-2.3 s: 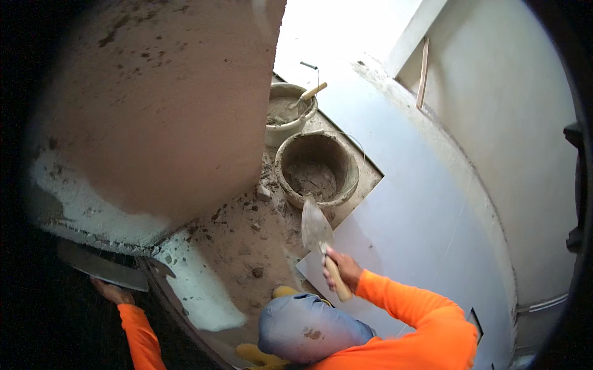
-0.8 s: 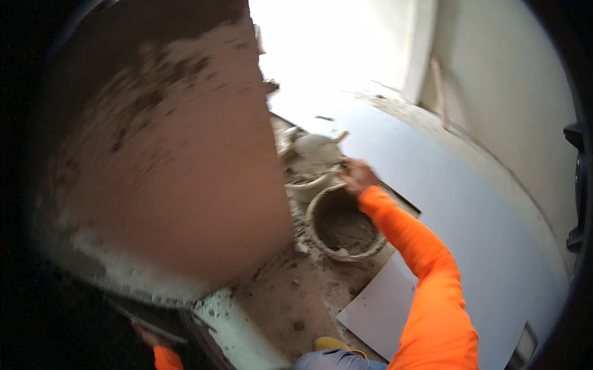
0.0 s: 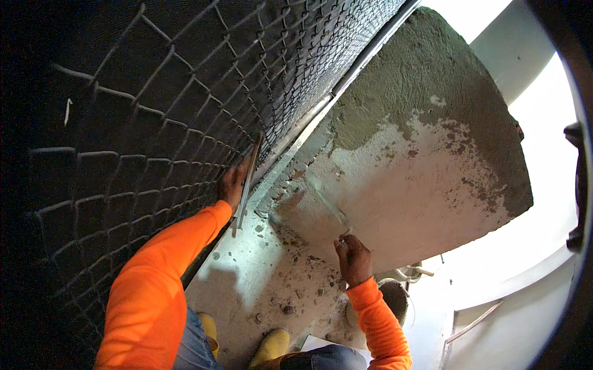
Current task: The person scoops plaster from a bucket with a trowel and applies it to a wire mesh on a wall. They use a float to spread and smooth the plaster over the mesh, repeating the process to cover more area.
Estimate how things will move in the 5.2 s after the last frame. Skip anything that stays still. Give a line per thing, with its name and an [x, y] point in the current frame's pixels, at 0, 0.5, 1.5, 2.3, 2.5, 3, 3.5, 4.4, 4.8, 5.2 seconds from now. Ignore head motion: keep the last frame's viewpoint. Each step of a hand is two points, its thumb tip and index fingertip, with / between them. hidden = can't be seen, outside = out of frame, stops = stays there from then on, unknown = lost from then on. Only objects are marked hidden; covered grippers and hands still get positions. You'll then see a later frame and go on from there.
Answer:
pointed trowel with wooden handle: [331, 207] [360, 174] [371, 171] [378, 165] [346, 165] [321, 209] [434, 278] [396, 256] [412, 263] [422, 264]
rectangular plastering float: [247, 183] [249, 184] [249, 184] [245, 188] [245, 188] [243, 187] [232, 174] [212, 156] [198, 144] [217, 173]
left hand: [242, 167]/[244, 167] [242, 168]/[242, 178] [244, 170]/[243, 179] [239, 171]/[239, 174] [242, 171]/[242, 175] [236, 172]/[237, 173] [224, 162]/[232, 162] [242, 142]/[232, 131] [209, 146]/[204, 126] [217, 169]/[214, 144]
right hand: [338, 243]/[342, 240] [374, 211]/[372, 215] [378, 212]/[379, 219] [380, 205]/[376, 215] [356, 204]/[353, 215] [330, 235]/[329, 238] [429, 298]/[433, 300] [404, 264]/[402, 264] [408, 276]/[409, 278] [414, 279]/[417, 280]

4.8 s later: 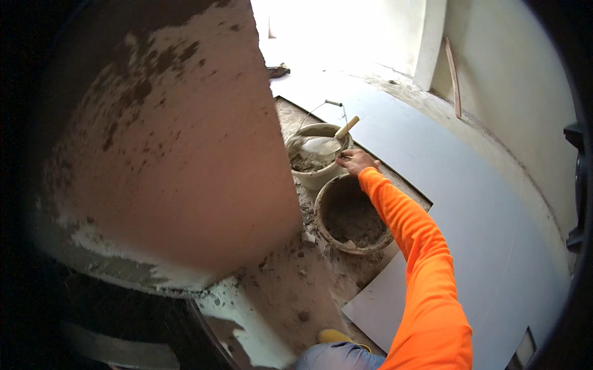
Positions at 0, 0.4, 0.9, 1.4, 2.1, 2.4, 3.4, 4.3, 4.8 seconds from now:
pointed trowel with wooden handle: [322, 147] [331, 134] [292, 216] [183, 271] [184, 266] [199, 275] [233, 250] [312, 160] [309, 157]
rectangular plastering float: [120, 350] [135, 353] [125, 344] [131, 331] [125, 329] [127, 330] [131, 337] [109, 336] [110, 334]
left hand: [119, 348]/[113, 336] [127, 358]/[118, 344] [118, 353]/[124, 345] [128, 343]/[134, 338] [125, 344]/[129, 337] [127, 344]/[131, 339] [131, 351]/[135, 345] [128, 351]/[126, 345] [115, 345]/[115, 334]
right hand: [335, 161]/[342, 156] [343, 153]/[350, 146] [316, 243]/[315, 237] [209, 278]/[215, 266] [213, 272]/[225, 275] [223, 278]/[235, 274] [263, 266]/[272, 262] [327, 145]/[327, 144] [331, 164]/[333, 161]

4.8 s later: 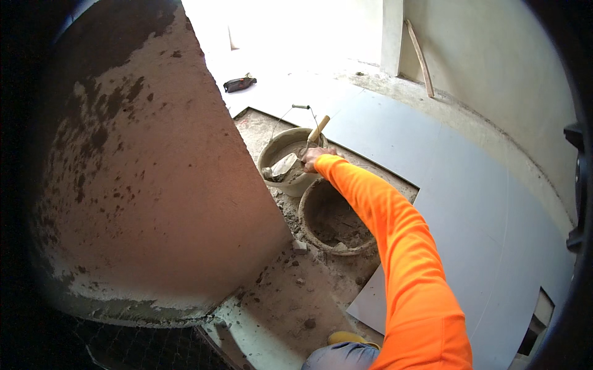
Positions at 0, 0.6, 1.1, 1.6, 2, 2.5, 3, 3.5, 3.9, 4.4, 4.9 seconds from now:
pointed trowel with wooden handle: [285, 165] [322, 204] [235, 308] [227, 304] [232, 294] [230, 297] [239, 289] [254, 289] [227, 340] [241, 333] [254, 316]
rectangular plastering float: outside outside [129, 362] [124, 358] [127, 358] [128, 359] [128, 364] [130, 363] [132, 359] [132, 365] outside
right hand: [309, 168]/[310, 165] [341, 241]/[342, 236] [258, 303]/[254, 296] [244, 300]/[245, 295] [252, 291]/[253, 288] [253, 297]/[252, 291] [261, 287]/[259, 281] [279, 289]/[277, 283] [244, 341]/[249, 348] [261, 335]/[266, 343] [268, 320]/[273, 327]

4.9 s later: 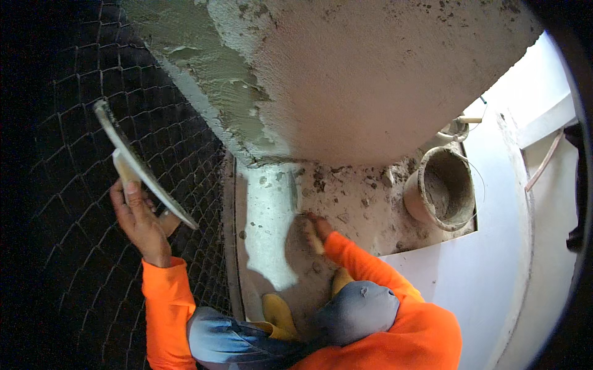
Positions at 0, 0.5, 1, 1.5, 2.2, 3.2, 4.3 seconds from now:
pointed trowel with wooden handle: [297, 196] [266, 243] [336, 206] [353, 214] [484, 129] [433, 116] [333, 184]
rectangular plastering float: [141, 168] [142, 161] [135, 173] [140, 176] [150, 186] [136, 170] [135, 152]
left hand: [127, 181]/[133, 175] [129, 178]/[135, 170] [119, 185]/[125, 174] [122, 185]/[128, 173] [140, 184]/[128, 167] [127, 189]/[121, 169] [128, 176]/[132, 171]
right hand: [306, 210]/[302, 219] [284, 259]/[282, 269] [346, 226]/[341, 229] [374, 232]/[370, 235] [475, 163]/[478, 160] [446, 133]/[446, 127] [353, 209]/[357, 201]

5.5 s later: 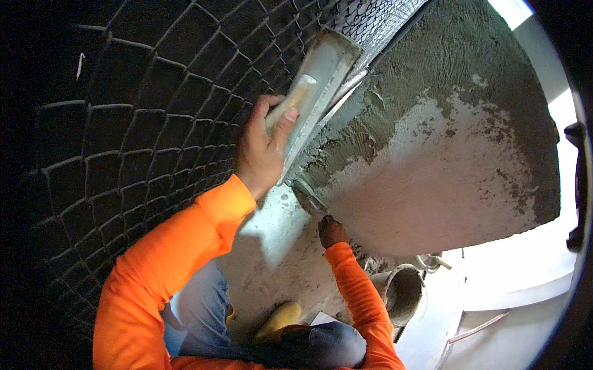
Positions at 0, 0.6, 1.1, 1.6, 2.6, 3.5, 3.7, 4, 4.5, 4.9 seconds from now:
pointed trowel with wooden handle: [311, 199] [318, 188] [316, 193] [328, 204] [330, 218] [337, 208] [349, 215] [351, 209] [435, 259] [419, 237]
rectangular plastering float: [313, 97] [306, 88] [316, 97] [306, 97] [303, 100] [295, 99] [279, 90] [299, 106] [268, 119] [275, 107]
left hand: [293, 110]/[283, 104] [281, 106]/[272, 99] [291, 112]/[283, 106] [281, 111]/[274, 104] [284, 112]/[279, 107] [276, 111]/[271, 106] [262, 101]/[257, 97] [281, 116]/[276, 110] [270, 129]/[255, 91] [285, 114]/[266, 104]
right hand: [320, 224]/[325, 222] [328, 213]/[332, 209] [325, 220]/[328, 218] [334, 230]/[336, 228] [336, 242]/[340, 239] [344, 227]/[346, 227] [354, 235]/[356, 236] [359, 235]/[360, 235] [436, 277]/[438, 275] [424, 244]/[424, 246]

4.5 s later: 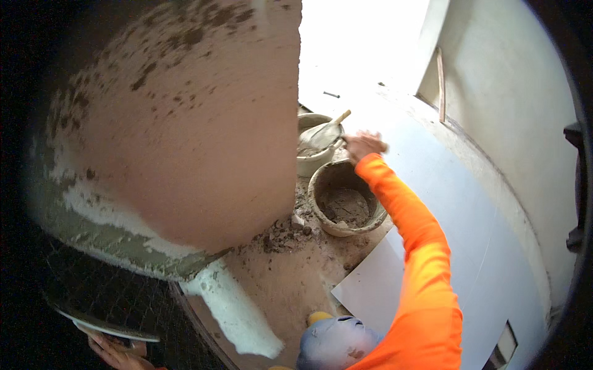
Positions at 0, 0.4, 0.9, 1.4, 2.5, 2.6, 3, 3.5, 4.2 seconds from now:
pointed trowel with wooden handle: [322, 137] [294, 144] [325, 129] [270, 239] [201, 232] [201, 237] [194, 223] [197, 221] [204, 253]
rectangular plastering float: [107, 328] [96, 327] [82, 323] [95, 317] [85, 307] [83, 307] [84, 307] [84, 306] [108, 317]
left hand: [110, 337]/[90, 328] [95, 334]/[96, 327] [96, 334]/[94, 328] [96, 335]/[95, 326] [95, 330]/[94, 323] [94, 330]/[93, 323] [95, 330]/[95, 323] [95, 331]/[96, 322] [103, 328]/[108, 318]
right hand: [346, 143]/[346, 138] [304, 141]/[308, 140] [339, 148]/[343, 143] [297, 247]/[301, 238] [225, 246]/[238, 238] [224, 249]/[237, 241] [219, 235]/[236, 231] [232, 239]/[244, 242] [234, 256]/[247, 259]

